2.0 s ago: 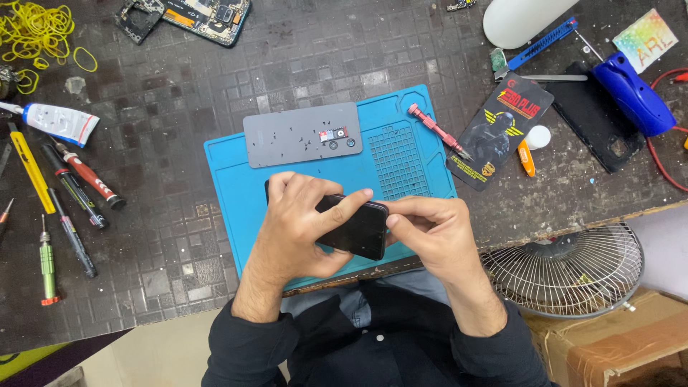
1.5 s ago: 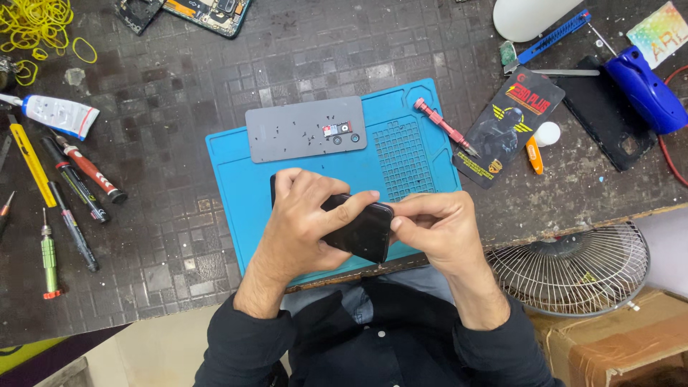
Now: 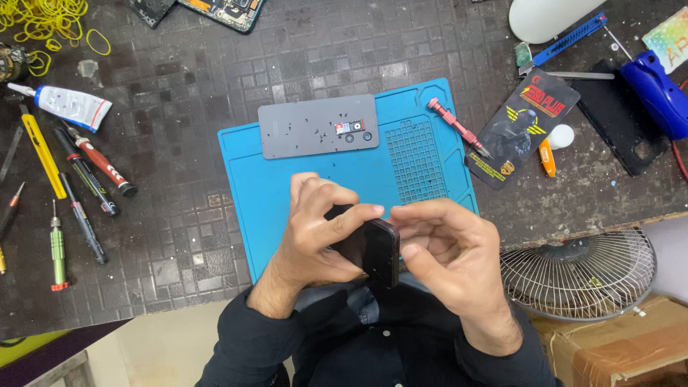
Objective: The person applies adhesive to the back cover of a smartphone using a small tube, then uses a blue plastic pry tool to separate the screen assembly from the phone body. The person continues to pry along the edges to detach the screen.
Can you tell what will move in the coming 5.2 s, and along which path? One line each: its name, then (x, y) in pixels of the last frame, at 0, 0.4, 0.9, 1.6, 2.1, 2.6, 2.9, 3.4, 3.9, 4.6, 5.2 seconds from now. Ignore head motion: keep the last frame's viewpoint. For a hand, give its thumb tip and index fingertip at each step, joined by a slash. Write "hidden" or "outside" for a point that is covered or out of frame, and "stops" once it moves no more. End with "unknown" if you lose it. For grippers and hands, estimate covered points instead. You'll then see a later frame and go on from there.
black smartphone: (357, 241) (355, 241) (359, 242) (367, 244) (357, 242) (358, 244) (358, 243) (357, 239) (375, 249) (351, 254) (347, 249)
left hand: (385, 252)/(381, 209) (384, 253)/(383, 210) (386, 259)/(386, 216) (371, 257)/(395, 229) (385, 258)/(385, 217) (387, 258)/(385, 217) (387, 258)/(385, 218) (386, 255)/(390, 214) (388, 262)/(410, 245) (364, 247)/(373, 242) (371, 249)/(374, 246)
right hand: (408, 245)/(402, 212) (402, 248)/(396, 220) (403, 253)/(401, 231) (405, 225)/(404, 220) (410, 246)/(401, 229) (403, 252)/(400, 231) (401, 254)/(399, 229) (408, 243)/(404, 229) (409, 224)/(409, 219) (398, 277)/(395, 265) (396, 280)/(396, 270)

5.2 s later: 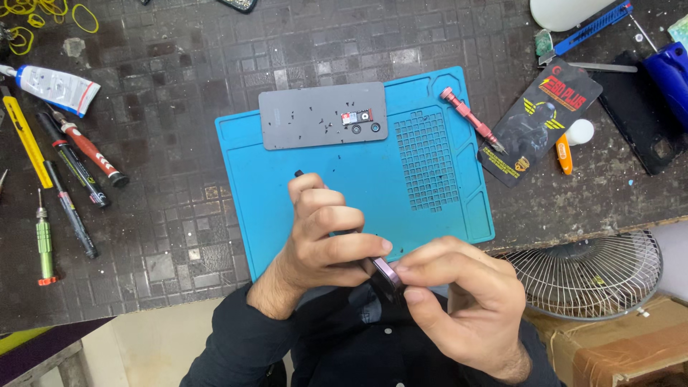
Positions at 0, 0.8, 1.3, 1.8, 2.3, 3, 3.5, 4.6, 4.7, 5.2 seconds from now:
black smartphone: (357, 249) (346, 231) (350, 234) (348, 236) (348, 236) (349, 234) (349, 230) (348, 226) stops
blue utility knife: (590, 29) (590, 29) (601, 39) (639, 36) (598, 167) (508, 247) (498, 243) (549, 288) (547, 299) (503, 302)
left hand: (381, 249)/(386, 247) (387, 228)/(372, 224) (399, 246)/(372, 220) (400, 241)/(383, 229) (397, 236)/(375, 233) (398, 237)/(379, 222) (399, 232)/(379, 217) (395, 226)/(382, 214) (395, 226)/(382, 214) (390, 220)/(383, 212)
right hand: (408, 283)/(409, 273) (529, 136)/(536, 121) (608, 69)/(611, 48) (623, 67)/(641, 44) (618, 150)/(587, 139) (487, 249)/(478, 197) (452, 238)/(475, 223) (436, 262)/(472, 241) (433, 261)/(458, 242) (407, 257)/(444, 253)

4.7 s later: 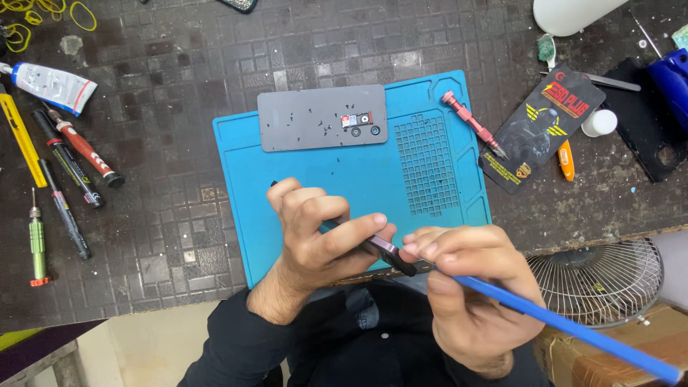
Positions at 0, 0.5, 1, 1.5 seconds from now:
black smartphone: (346, 231) (343, 229) (332, 227) (333, 229)
blue utility knife: (550, 318) (503, 318) (519, 289) (526, 289)
left hand: (393, 230)/(380, 219) (388, 225)/(381, 217) (360, 205)/(395, 219) (362, 210)/(401, 227)
right hand: (432, 269)/(457, 251) (405, 265)/(443, 262) (427, 255)/(453, 250) (428, 263)/(454, 265)

